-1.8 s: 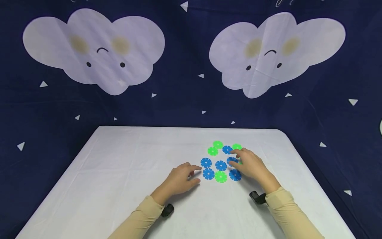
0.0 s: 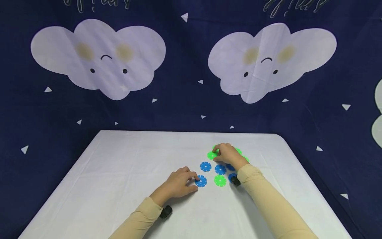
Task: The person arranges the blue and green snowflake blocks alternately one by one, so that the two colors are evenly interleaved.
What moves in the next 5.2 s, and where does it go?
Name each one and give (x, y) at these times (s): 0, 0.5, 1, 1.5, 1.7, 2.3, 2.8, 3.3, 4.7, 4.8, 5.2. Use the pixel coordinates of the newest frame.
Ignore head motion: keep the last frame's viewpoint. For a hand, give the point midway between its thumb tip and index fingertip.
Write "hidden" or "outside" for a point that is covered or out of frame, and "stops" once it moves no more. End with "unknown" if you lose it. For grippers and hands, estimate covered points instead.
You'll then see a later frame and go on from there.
blue snowflake block: (201, 181) (200, 180) (201, 181) (201, 181) (200, 180) (200, 180) (200, 179) (200, 180) (199, 181) (197, 180) (159, 156)
left hand: (199, 186) (199, 182) (200, 182) (200, 183) (200, 183) (199, 183) (199, 181) (202, 182) (201, 184) (198, 182) (161, 158)

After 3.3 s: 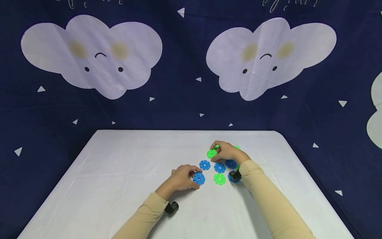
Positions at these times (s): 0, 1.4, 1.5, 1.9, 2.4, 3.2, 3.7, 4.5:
blue snowflake block: (199, 179) (198, 180) (196, 179) (157, 155) (147, 154) (134, 151) stops
green snowflake block: (212, 154) (212, 154) (211, 154) (211, 154) (210, 154) (179, 148) (156, 149) (151, 153)
left hand: (201, 181) (200, 183) (197, 181) (159, 157) unknown
right hand: (211, 155) (211, 156) (210, 156) (211, 156) (210, 155) (177, 149) (156, 151) (153, 153)

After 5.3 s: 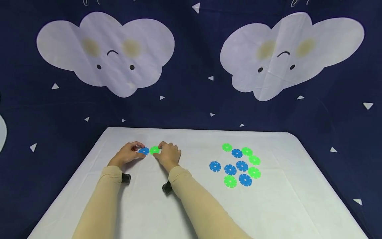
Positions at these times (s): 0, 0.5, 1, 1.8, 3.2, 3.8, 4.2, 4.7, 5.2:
left hand: (145, 152) (145, 153) (145, 153) (146, 150) (159, 152) stops
right hand: (156, 151) (155, 152) (156, 151) (161, 153) (208, 165) (215, 168) (215, 167) (214, 167) (211, 167)

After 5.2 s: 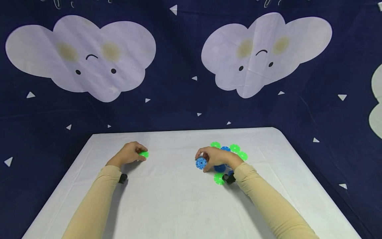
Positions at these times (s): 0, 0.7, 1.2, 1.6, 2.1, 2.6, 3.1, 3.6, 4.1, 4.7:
blue snowflake block: (201, 163) (202, 163) (198, 162) (179, 158) (163, 155) (156, 154) stops
right hand: (201, 166) (201, 166) (197, 165) (178, 160) (161, 156) (155, 156) stops

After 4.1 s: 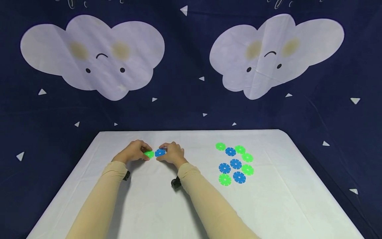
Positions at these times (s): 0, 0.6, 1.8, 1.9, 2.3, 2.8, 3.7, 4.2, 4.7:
left hand: (151, 156) (150, 155) (151, 156) (152, 156) (159, 154) (162, 154) stops
right hand: (158, 154) (159, 155) (165, 152) (169, 152) (191, 144) (214, 142) (220, 145) stops

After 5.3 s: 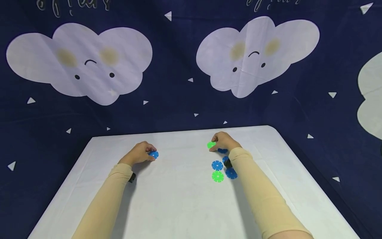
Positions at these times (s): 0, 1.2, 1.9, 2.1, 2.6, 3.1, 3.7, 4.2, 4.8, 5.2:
green snowflake block: (212, 145) (211, 146) (196, 146) (188, 147) (172, 148) (165, 151) (164, 153) stops
right hand: (212, 146) (212, 148) (196, 147) (188, 148) (171, 150) (165, 152) (163, 154) stops

